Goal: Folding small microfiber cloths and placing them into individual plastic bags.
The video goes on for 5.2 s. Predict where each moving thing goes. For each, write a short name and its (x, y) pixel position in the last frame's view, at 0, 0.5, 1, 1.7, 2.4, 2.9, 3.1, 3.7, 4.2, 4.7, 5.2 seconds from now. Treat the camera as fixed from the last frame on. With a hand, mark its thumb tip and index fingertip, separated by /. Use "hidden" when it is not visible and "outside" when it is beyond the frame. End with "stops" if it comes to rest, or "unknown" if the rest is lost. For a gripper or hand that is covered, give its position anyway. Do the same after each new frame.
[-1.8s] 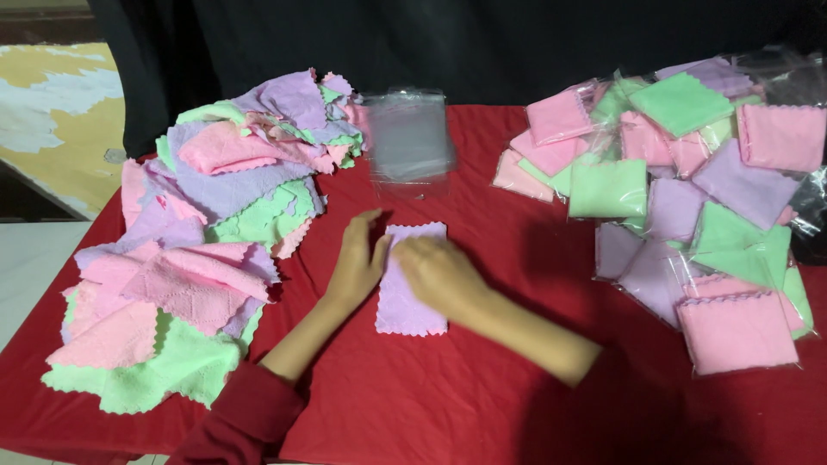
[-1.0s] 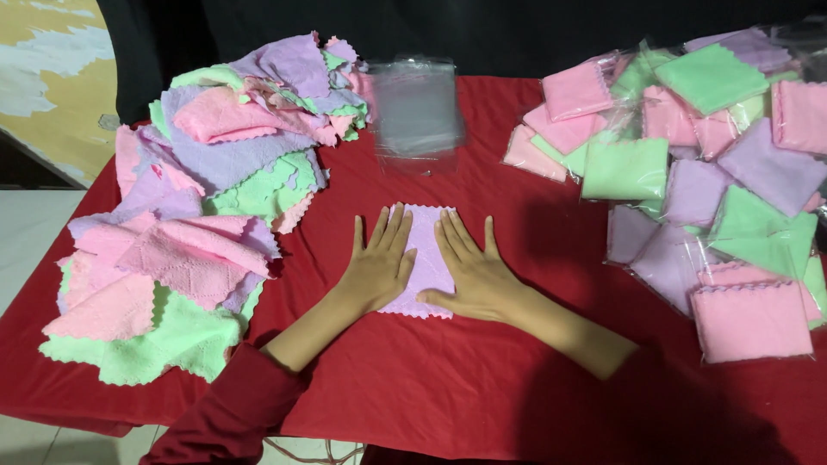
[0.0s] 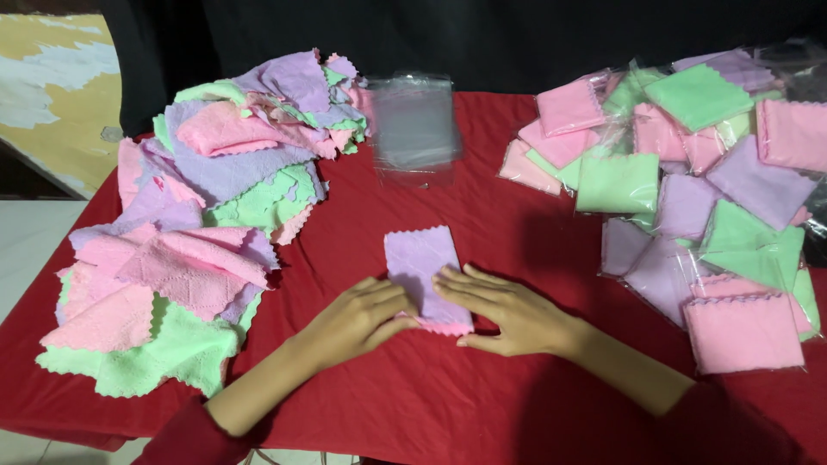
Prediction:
folded lilac microfiber cloth: (425, 278) (428, 287) (428, 274) (429, 275) (449, 263) (438, 270) (445, 267) (457, 266) stops
clear plastic bag: (415, 127) (415, 127) (415, 127) (415, 127) (415, 127) (415, 127) (415, 127) (415, 127) (414, 122) (416, 131) (487, 198)
left hand: (417, 324)/(408, 319) (417, 373)/(420, 311) (408, 258)/(404, 267) (418, 260)/(407, 249) (428, 241)/(425, 237) (428, 238)/(430, 225) (453, 274)/(446, 231) (438, 200)/(420, 174) (423, 164)/(429, 159) (443, 178)/(444, 180) (491, 258)/(477, 234)
right hand: (456, 342)/(433, 290) (451, 305)/(440, 304) (443, 260)/(442, 261) (454, 257)/(456, 246) (473, 237)/(472, 233) (431, 293)/(432, 244) (437, 292)/(435, 249) (478, 265)/(474, 227) (485, 259)/(474, 228) (512, 203)/(500, 199) (497, 193)/(498, 184)

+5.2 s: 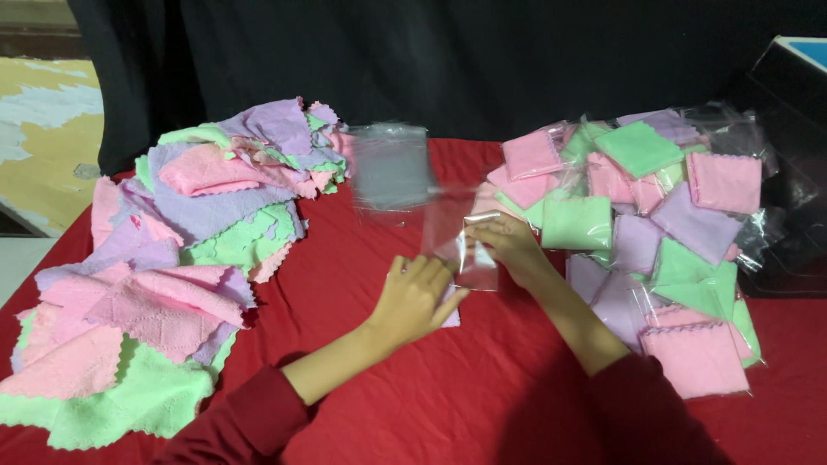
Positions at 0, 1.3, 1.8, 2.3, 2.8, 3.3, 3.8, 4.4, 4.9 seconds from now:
folded lilac microfiber cloth: (448, 310) (414, 284) (430, 283) (469, 198) (442, 234) (454, 253) (459, 263) (465, 282) (458, 288)
clear plastic bag: (461, 238) (449, 337) (449, 347) (450, 334) (449, 336) (448, 338) (445, 341) (432, 340) (429, 342)
left hand: (467, 294)/(453, 271) (442, 303)/(456, 301) (447, 316)/(461, 313) (444, 314)/(461, 312) (440, 307)/(458, 303) (442, 304)/(456, 299) (432, 291)/(462, 303) (426, 288)/(444, 283) (428, 302)/(444, 284)
right hand: (471, 232)/(472, 224) (424, 287)/(420, 270) (437, 301)/(429, 268) (481, 218)/(492, 153) (457, 254)/(451, 184) (466, 265)/(461, 214) (466, 275)/(456, 224) (450, 276)/(447, 249) (448, 290)/(436, 264)

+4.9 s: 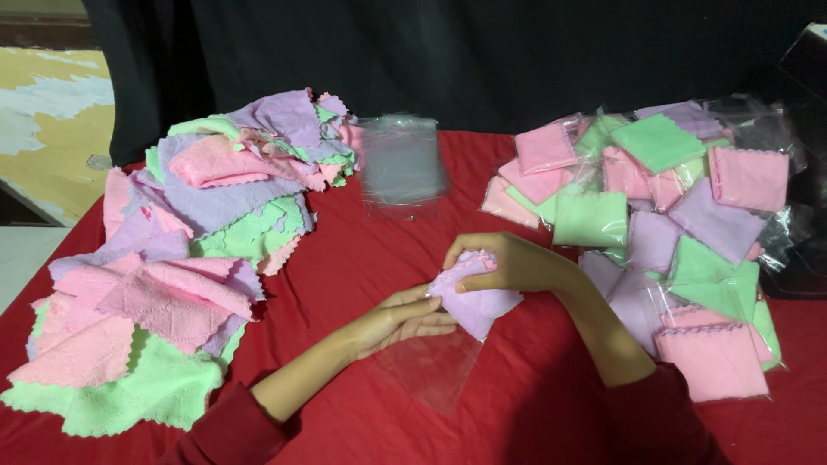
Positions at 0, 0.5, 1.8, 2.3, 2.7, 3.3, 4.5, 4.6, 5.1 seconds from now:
folded lilac microfiber cloth: (474, 296) (464, 304) (444, 298) (441, 313) (437, 313) (425, 306) (422, 271) (417, 269) (421, 279)
clear plastic bag: (439, 344) (440, 348) (435, 327) (437, 321) (438, 312) (425, 289) (417, 251) (414, 249) (416, 256)
left hand: (438, 301)/(454, 283) (444, 309)/(459, 282) (437, 299)/(444, 292) (435, 299)/(443, 290) (433, 288)/(446, 269) (414, 264)/(430, 242) (397, 251)/(398, 250) (394, 248)/(396, 248) (403, 253)/(405, 250)
right hand: (458, 290)/(446, 264) (445, 301)/(431, 263) (441, 285)/(436, 255) (441, 294)/(443, 281) (445, 266)/(438, 295) (441, 267)/(429, 249) (437, 243)/(433, 234) (434, 251)/(433, 235) (440, 251)/(438, 229)

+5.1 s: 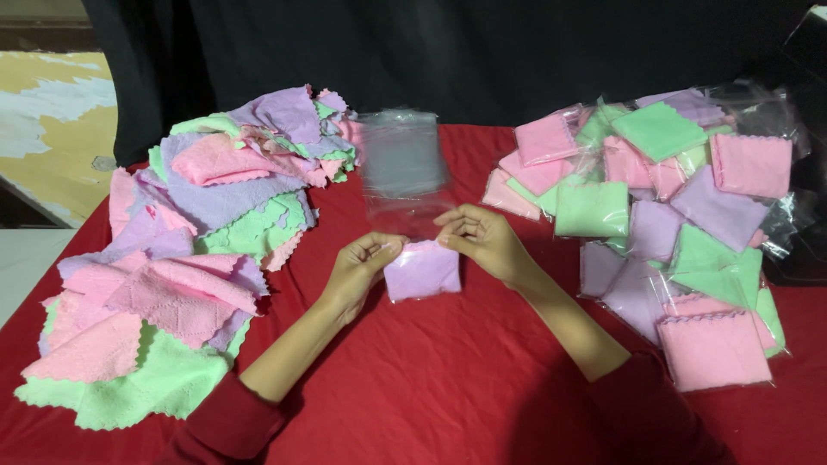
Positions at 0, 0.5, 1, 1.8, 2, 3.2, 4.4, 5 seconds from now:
folded lilac microfiber cloth: (421, 270) (422, 276) (421, 277) (545, 230) (721, 169) (728, 198) stops
clear plastic bag: (416, 248) (419, 257) (421, 259) (541, 209) (729, 150) (734, 188) stops
pink and lilac two-sided cloth: (283, 115) (283, 115) (283, 115) (283, 115) (283, 115) (291, 115) (457, 218) (442, 234)
left hand: (403, 245)/(405, 242) (404, 254)/(392, 222) (415, 265)/(407, 236) (396, 264)/(392, 249) (397, 263)/(392, 255) (273, 128)/(277, 115) (448, 191)/(451, 173) (404, 263)/(399, 239)
right hand: (439, 242)/(437, 220) (439, 243)/(440, 209) (423, 272)/(418, 239) (568, 211)/(564, 175) (756, 165)/(824, 141) (448, 273)/(459, 282) (429, 225)/(464, 115) (482, 165)/(471, 142)

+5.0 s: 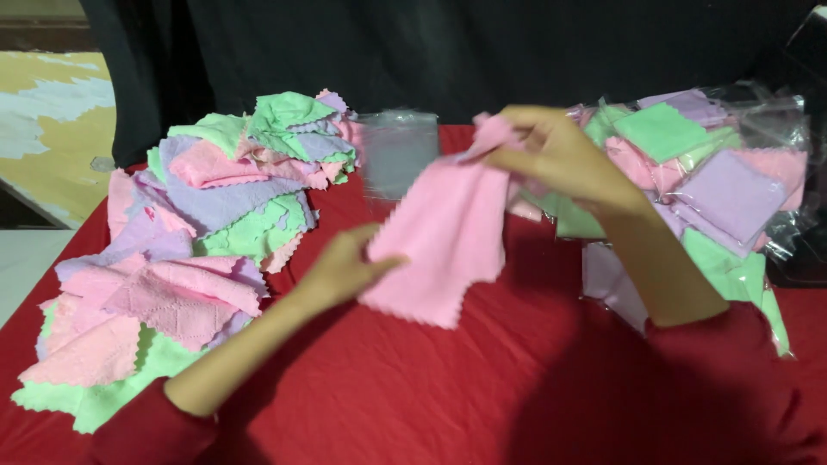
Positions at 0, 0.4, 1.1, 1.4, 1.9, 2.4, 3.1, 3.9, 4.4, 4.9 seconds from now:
pink and lilac two-sided cloth: (442, 232) (422, 238) (415, 312) (416, 309) (418, 309) (421, 309) (443, 309) stops
left hand: (403, 262)/(398, 237) (345, 271)/(341, 268) (422, 305)/(411, 264) (405, 303)/(387, 261) (364, 298)/(346, 261) (328, 325)/(301, 324) (415, 314)/(404, 317) (421, 314)/(410, 268) (420, 283)/(411, 260) (416, 257)/(415, 254)
right hand: (482, 162)/(471, 139) (510, 249)/(506, 241) (419, 309)/(415, 269) (428, 309)/(435, 267) (473, 299)/(487, 260) (498, 299)/(509, 258) (412, 310)/(411, 277) (427, 325)/(427, 283) (509, 343)/(530, 331) (507, 344)/(517, 339)

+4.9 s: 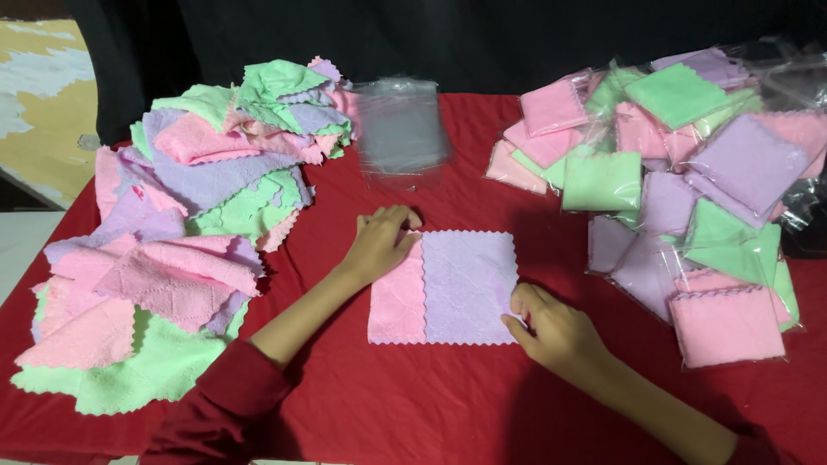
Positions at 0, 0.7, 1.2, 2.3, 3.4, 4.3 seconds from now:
pink and lilac two-sided cloth: (443, 288) (407, 275) (400, 287) (412, 289) (433, 288) (417, 282)
left hand: (416, 234)/(416, 230) (394, 224)/(402, 223) (375, 230)/(389, 215) (412, 276)/(404, 261) (425, 347)/(423, 288) (412, 270)/(405, 269)
right hand: (510, 321)/(521, 316) (400, 313)/(375, 308) (394, 265)/(393, 237) (433, 362)/(429, 293) (453, 302)/(442, 300) (422, 312)/(422, 259)

